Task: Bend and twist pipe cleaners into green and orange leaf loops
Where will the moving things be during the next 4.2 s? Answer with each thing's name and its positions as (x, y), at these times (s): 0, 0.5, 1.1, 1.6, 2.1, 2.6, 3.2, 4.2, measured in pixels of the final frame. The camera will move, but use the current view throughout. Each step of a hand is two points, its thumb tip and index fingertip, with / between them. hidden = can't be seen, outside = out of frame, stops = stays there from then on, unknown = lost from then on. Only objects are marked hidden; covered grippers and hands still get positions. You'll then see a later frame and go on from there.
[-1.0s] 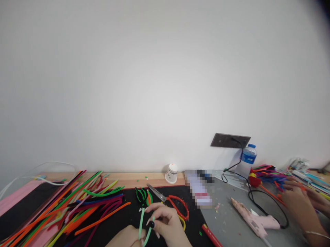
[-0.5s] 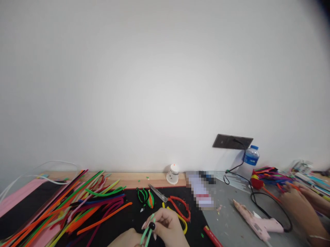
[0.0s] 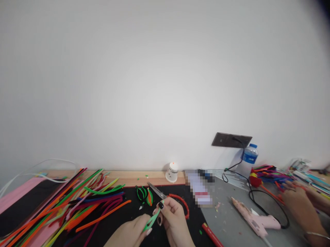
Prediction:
light green pipe cleaner: (152, 221) (153, 218) (150, 213) (150, 217) (150, 221) (149, 220) (148, 220) (150, 227)
left hand: (147, 228)/(153, 231) (143, 225)/(152, 226) (144, 218)/(144, 233) (147, 216)/(143, 235) (149, 216)/(148, 233) (150, 219)/(147, 229) (148, 216)/(145, 228) (151, 224)/(145, 237)
right hand: (161, 204)/(162, 209) (164, 201)/(164, 206) (163, 201)/(160, 202) (149, 220)/(148, 212) (151, 220)/(149, 226) (154, 220)/(151, 224) (150, 221)/(149, 223) (150, 225)/(153, 225)

